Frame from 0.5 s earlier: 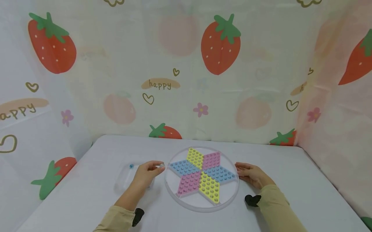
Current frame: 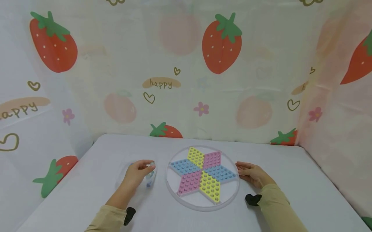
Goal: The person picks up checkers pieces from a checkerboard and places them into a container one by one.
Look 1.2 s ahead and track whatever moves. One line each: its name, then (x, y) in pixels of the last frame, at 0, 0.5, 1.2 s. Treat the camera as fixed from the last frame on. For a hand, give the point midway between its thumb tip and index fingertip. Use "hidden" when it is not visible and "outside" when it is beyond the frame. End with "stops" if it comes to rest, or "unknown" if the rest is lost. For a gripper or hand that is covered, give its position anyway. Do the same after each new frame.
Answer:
small glass marble checkers piece: (153, 164) (144, 165) hidden
left hand: (154, 160) (146, 162) unknown

